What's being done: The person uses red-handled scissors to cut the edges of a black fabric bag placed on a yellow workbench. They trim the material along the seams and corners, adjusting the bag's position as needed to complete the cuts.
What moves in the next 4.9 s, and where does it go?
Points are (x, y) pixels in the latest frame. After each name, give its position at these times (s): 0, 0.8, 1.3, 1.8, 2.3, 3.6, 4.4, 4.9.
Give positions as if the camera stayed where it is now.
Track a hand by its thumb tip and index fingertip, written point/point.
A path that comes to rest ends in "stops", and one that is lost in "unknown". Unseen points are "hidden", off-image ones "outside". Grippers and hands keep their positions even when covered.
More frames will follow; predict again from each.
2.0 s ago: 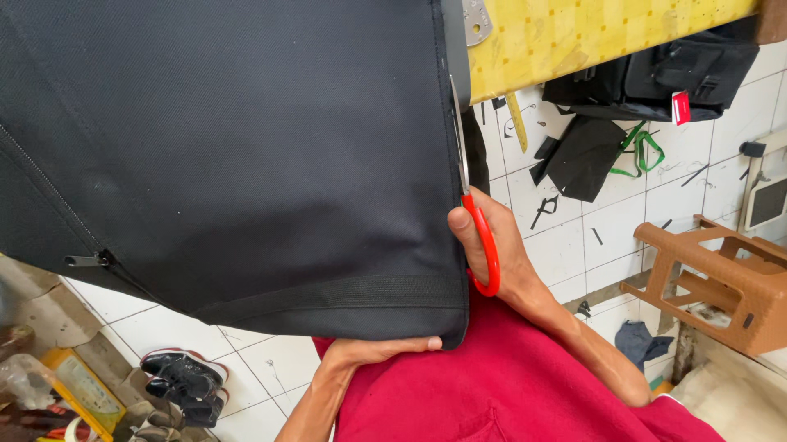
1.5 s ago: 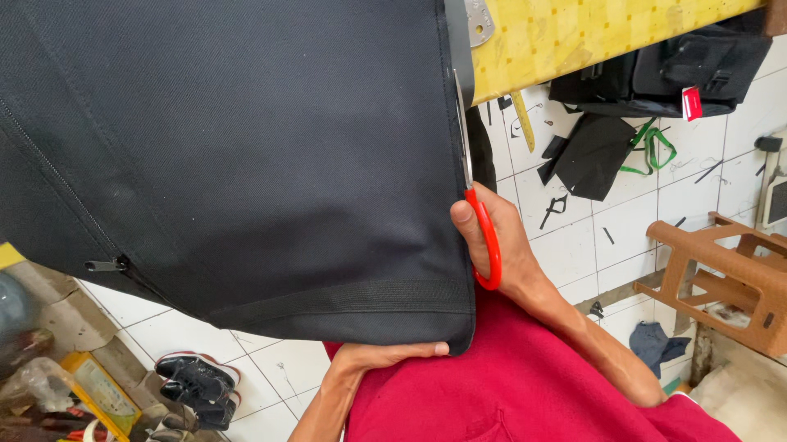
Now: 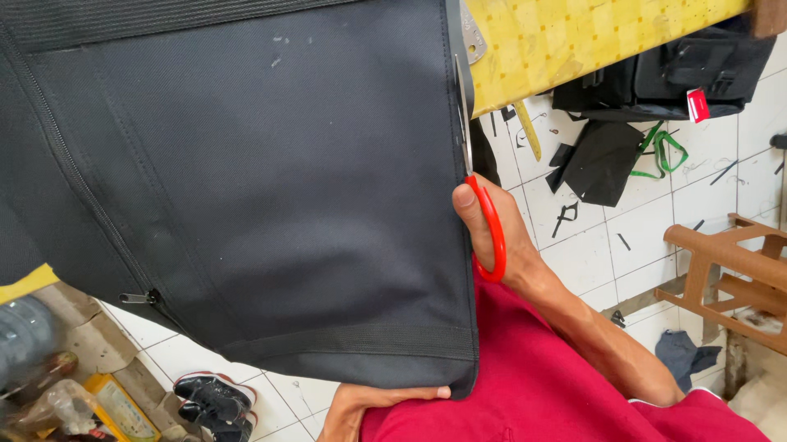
red-handled scissors: (471, 179) (472, 163) (463, 130) (488, 40) outside outside outside outside
black zippered fabric bag panel: (252, 166) (256, 172) (206, 147) (165, 54) (155, 10) (122, 3) outside outside
left hand: (449, 394)/(435, 360) (450, 401)/(432, 365) (407, 439)/(442, 412) unknown
right hand: (457, 194)/(477, 220) (454, 179)/(481, 209) (428, 165)/(492, 178) (443, 94)/(513, 104) (461, 24)/(517, 47) outside outside outside

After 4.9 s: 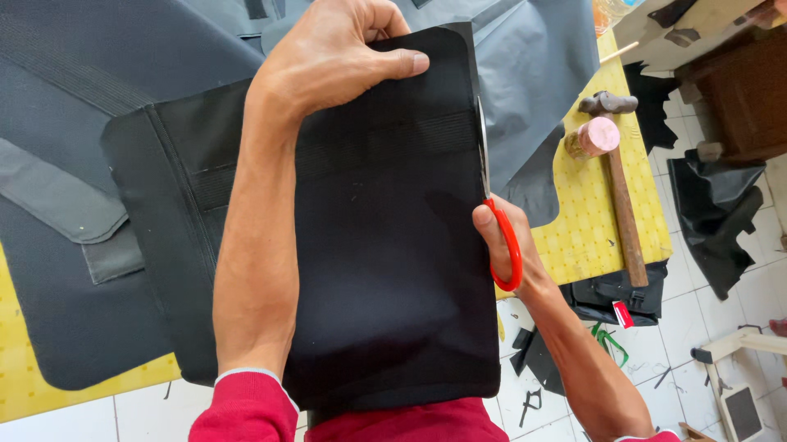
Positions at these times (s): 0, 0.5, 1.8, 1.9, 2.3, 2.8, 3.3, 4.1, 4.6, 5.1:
red-handled scissors: (489, 201) (494, 192) (496, 177) (498, 173) (499, 166) (503, 154) (505, 156) (519, 140) stops
left hand: (426, 69)/(398, 73) (431, 73)/(401, 79) (443, 62)/(407, 83) (444, 62)/(409, 84) (447, 63)/(411, 87) (451, 66)/(418, 92) (452, 68)/(423, 93) (453, 74)/(423, 96) stops
right hand: (479, 214)/(499, 235) (484, 206)/(506, 227) (484, 189)/(506, 214) (485, 186)/(507, 211) (486, 179)/(509, 205) (490, 168)/(512, 194) (492, 169)/(513, 197) (513, 160)/(501, 185) (509, 159)/(504, 183) (511, 157)/(517, 187)

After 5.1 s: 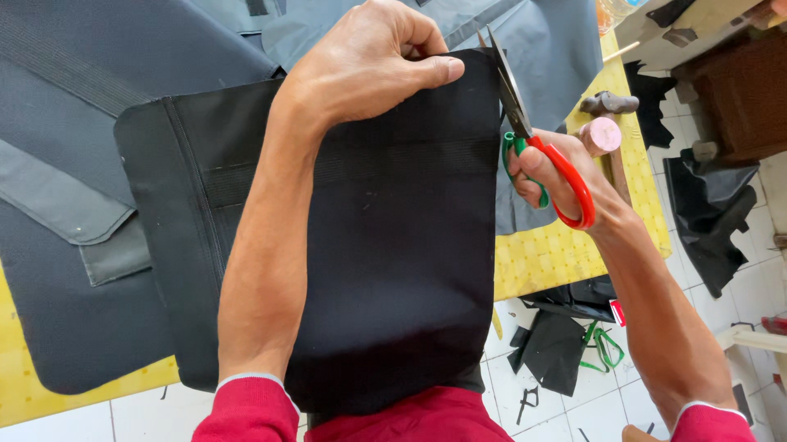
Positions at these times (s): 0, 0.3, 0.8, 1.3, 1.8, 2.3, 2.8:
red-handled scissors: (531, 139) (540, 138) (560, 131) (576, 126) (587, 123) (593, 120) (586, 122)
left hand: (461, 75)/(428, 97) (463, 77)/(429, 97) (464, 79)/(430, 99) (464, 82)/(433, 103) (465, 85)/(433, 104) (463, 88)/(435, 109) (466, 89)/(439, 110)
right hand: (518, 157)/(523, 188) (532, 158)/(534, 190) (547, 155)/(570, 183) (557, 152)/(600, 173) (569, 152)/(606, 172) (572, 152)/(594, 172) (569, 159)/(609, 167)

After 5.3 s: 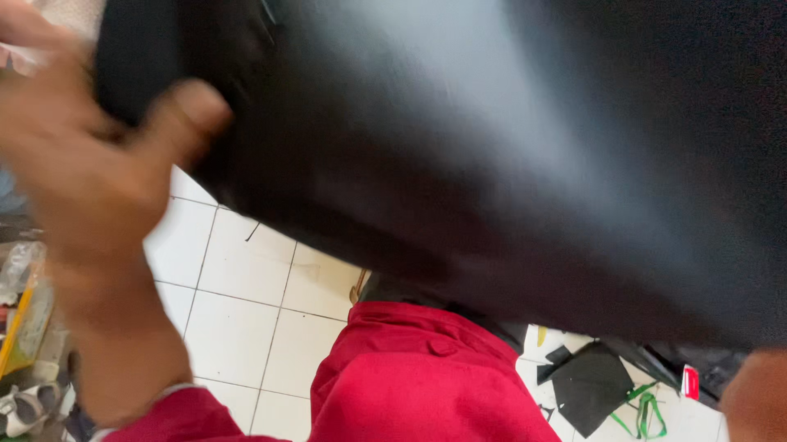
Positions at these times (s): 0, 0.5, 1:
red-handled scissors: hidden outside (661, 91)
left hand: (301, 188)/(269, 184) (406, 63)/(355, 11) (463, 26)/(420, 19)

